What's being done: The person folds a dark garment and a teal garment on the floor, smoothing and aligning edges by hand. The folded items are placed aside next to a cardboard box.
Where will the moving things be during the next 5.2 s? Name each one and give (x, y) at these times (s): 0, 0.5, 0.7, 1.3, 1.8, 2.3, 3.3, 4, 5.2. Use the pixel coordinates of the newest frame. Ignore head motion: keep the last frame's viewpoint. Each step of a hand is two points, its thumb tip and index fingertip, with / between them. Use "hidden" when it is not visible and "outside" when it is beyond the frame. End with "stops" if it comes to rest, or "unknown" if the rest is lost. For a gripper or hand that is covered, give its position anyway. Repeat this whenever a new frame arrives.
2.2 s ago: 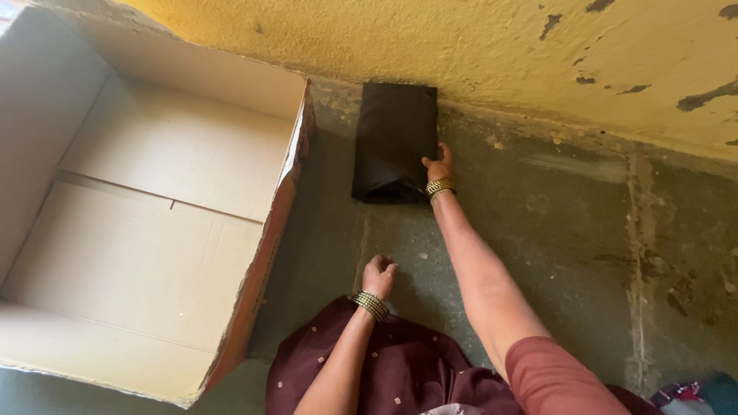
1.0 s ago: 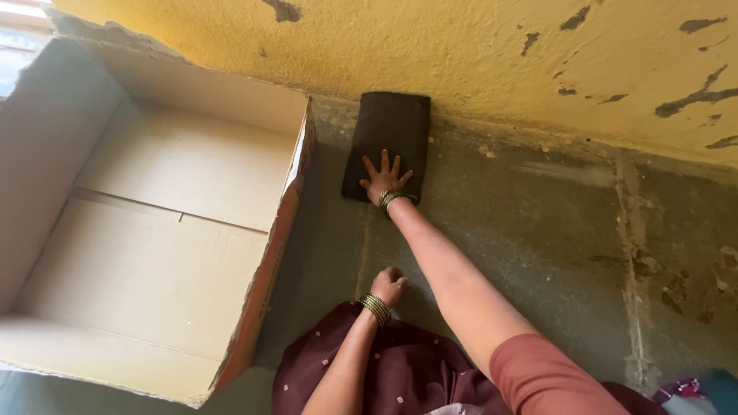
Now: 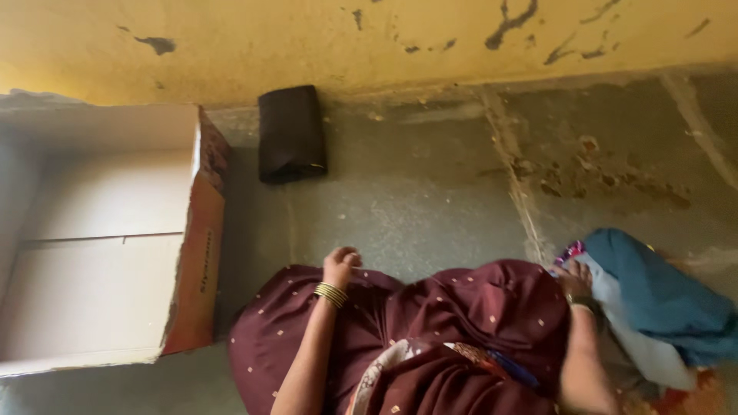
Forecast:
folded dark brown garment: (292, 134) (292, 134) (292, 134) (292, 134) (292, 134) (292, 134) (292, 134) (292, 134) (304, 126)
teal trousers: (662, 295) (662, 295) (662, 295) (662, 295) (657, 280) (619, 224) (462, 184) (482, 202) (461, 181)
left hand: (356, 253)/(358, 250) (387, 289)/(379, 285) (386, 290)/(378, 285) (386, 287)/(379, 281) (388, 282)/(378, 280) (379, 278)/(373, 278) (378, 267)/(376, 263) (304, 233)/(306, 234) (312, 233)/(315, 236)
right hand: (549, 270)/(552, 255) (544, 274)/(547, 263) (551, 271)/(544, 264) (570, 269)/(574, 261) (625, 288)/(676, 283) (528, 207)/(523, 203) (437, 231)/(411, 214) (424, 230)/(426, 224) (336, 123)/(340, 127)

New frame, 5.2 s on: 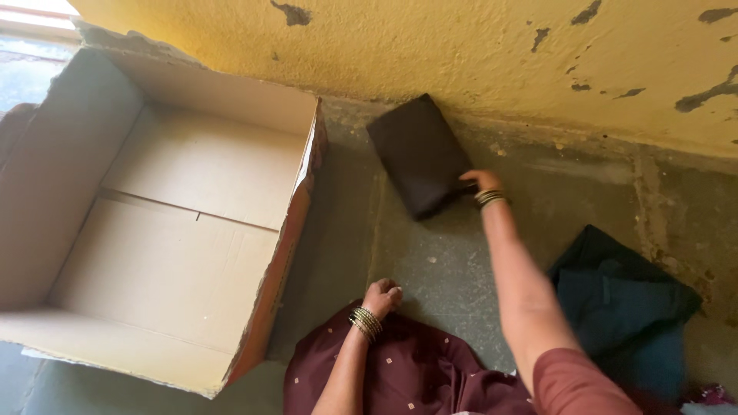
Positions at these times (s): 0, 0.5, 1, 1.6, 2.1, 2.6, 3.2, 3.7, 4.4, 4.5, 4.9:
folded dark brown garment: (421, 156) (451, 159) (436, 150) (413, 134) (411, 147) stops
teal trousers: (623, 311) (623, 311) (623, 311) (623, 311) (618, 331) (624, 348) (613, 330) (589, 337) (521, 296) (522, 294) (497, 315)
left hand: (399, 288)/(399, 288) (398, 290)/(400, 290) (401, 291)/(402, 290) (398, 289)/(399, 291) (382, 292)/(384, 292) (380, 299)/(381, 294) (388, 315)/(392, 308) (421, 311)/(425, 307) (434, 321)/(430, 318) (434, 321)/(430, 318) (452, 310)/(443, 305)
right hand: (462, 168)/(463, 171) (472, 202)/(511, 195) (456, 176)/(483, 151) (439, 179)/(470, 162) (550, 346)/(560, 314) (554, 332)/(579, 309) (603, 311)/(606, 323) (492, 337)/(487, 330) (544, 314)/(565, 296) (542, 315)/(561, 296) (470, 357)/(451, 347)

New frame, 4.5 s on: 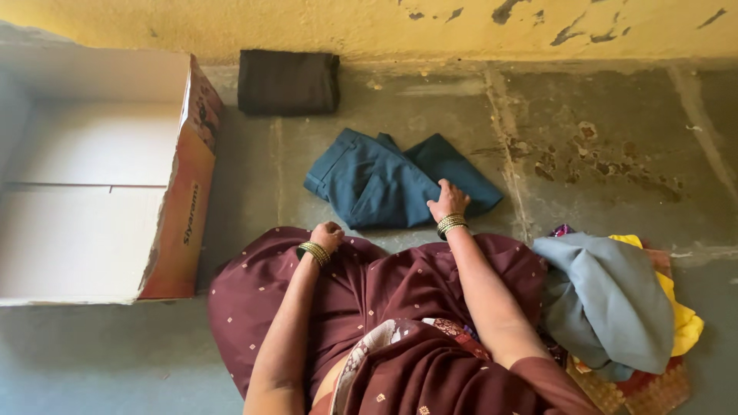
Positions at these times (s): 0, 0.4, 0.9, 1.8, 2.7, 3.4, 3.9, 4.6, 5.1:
teal trousers: (398, 179) (370, 188) (358, 192) (391, 188) (403, 186) (400, 194) (362, 179) (356, 178) (417, 171)
left hand: (344, 229)/(342, 230) (351, 211)/(348, 213) (314, 212)/(312, 209) (307, 208)/(304, 211) (315, 213)/(312, 203) (323, 210)/(325, 207) (293, 206)/(296, 206) (282, 208)/(288, 204) (328, 211)/(328, 207)
right hand: (429, 202)/(440, 182) (374, 245)/(358, 242) (377, 227)/(382, 215) (495, 146)/(501, 135) (472, 192)/(486, 172) (410, 156)/(407, 140) (447, 189)/(464, 173) (436, 196)/(450, 193) (526, 183)/(529, 186)

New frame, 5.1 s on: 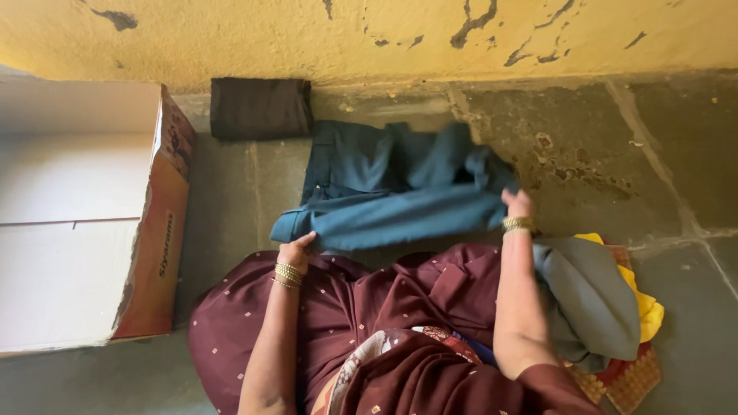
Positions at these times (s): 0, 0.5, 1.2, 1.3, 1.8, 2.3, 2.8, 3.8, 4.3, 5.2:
teal trousers: (398, 187) (397, 193) (406, 196) (404, 195) (427, 198) (430, 199) (417, 196) (417, 193) (412, 188) (412, 189)
left hand: (313, 231)/(312, 228) (272, 229)/(280, 226) (298, 237)/(297, 236) (303, 239)/(302, 237) (328, 263)/(323, 251) (330, 260)/(326, 252) (320, 261)/(317, 260) (324, 243)/(314, 236) (327, 237)/(321, 232) (334, 231)/(332, 226)
right hand: (498, 193)/(501, 196) (447, 210)/(473, 197) (491, 219)/(493, 218) (499, 210)/(500, 203) (534, 215)/(554, 219) (557, 221)/(564, 220) (505, 212)/(509, 203) (379, 253)/(369, 241) (336, 194)/(336, 187) (354, 200)/(351, 197)

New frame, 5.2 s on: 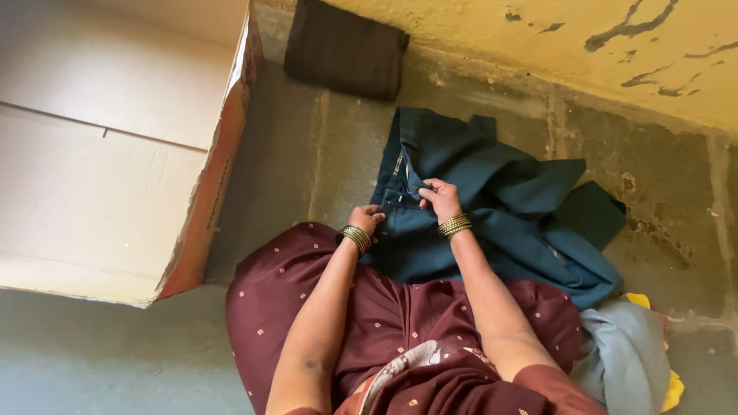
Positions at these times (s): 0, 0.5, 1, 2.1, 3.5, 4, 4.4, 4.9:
teal trousers: (487, 202) (483, 210) (485, 213) (462, 213) (459, 213) (511, 233) (549, 203) (437, 177)
left hand: (383, 215)/(381, 207) (384, 217)/(386, 207) (382, 218)/(381, 211) (347, 217)/(342, 210) (367, 199)/(367, 199) (491, 222)/(499, 217) (483, 142)/(503, 134) (302, 150)/(312, 151)
right hand: (419, 191)/(416, 187) (398, 210)/(401, 207) (388, 207)/(392, 204) (454, 221)/(455, 217) (554, 265)/(586, 274) (683, 286)/(672, 264) outside (522, 189)/(526, 175)

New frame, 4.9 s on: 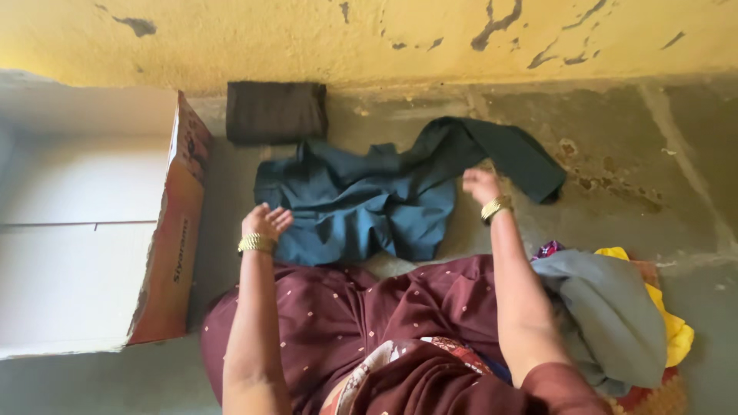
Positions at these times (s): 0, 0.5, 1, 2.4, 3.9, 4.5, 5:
teal trousers: (386, 194) (378, 188) (372, 189) (381, 193) (395, 191) (402, 198) (407, 196)
left hand: (261, 203)/(273, 202) (269, 244)/(249, 246) (261, 240)/(244, 246) (259, 236)/(251, 238) (255, 241)/(249, 247) stops
right hand: (463, 181)/(463, 168) (432, 211)/(439, 206) (433, 213)/(442, 194) (416, 251)/(420, 240) (474, 216)/(476, 220) (487, 217)/(505, 223) (551, 208)/(554, 198)

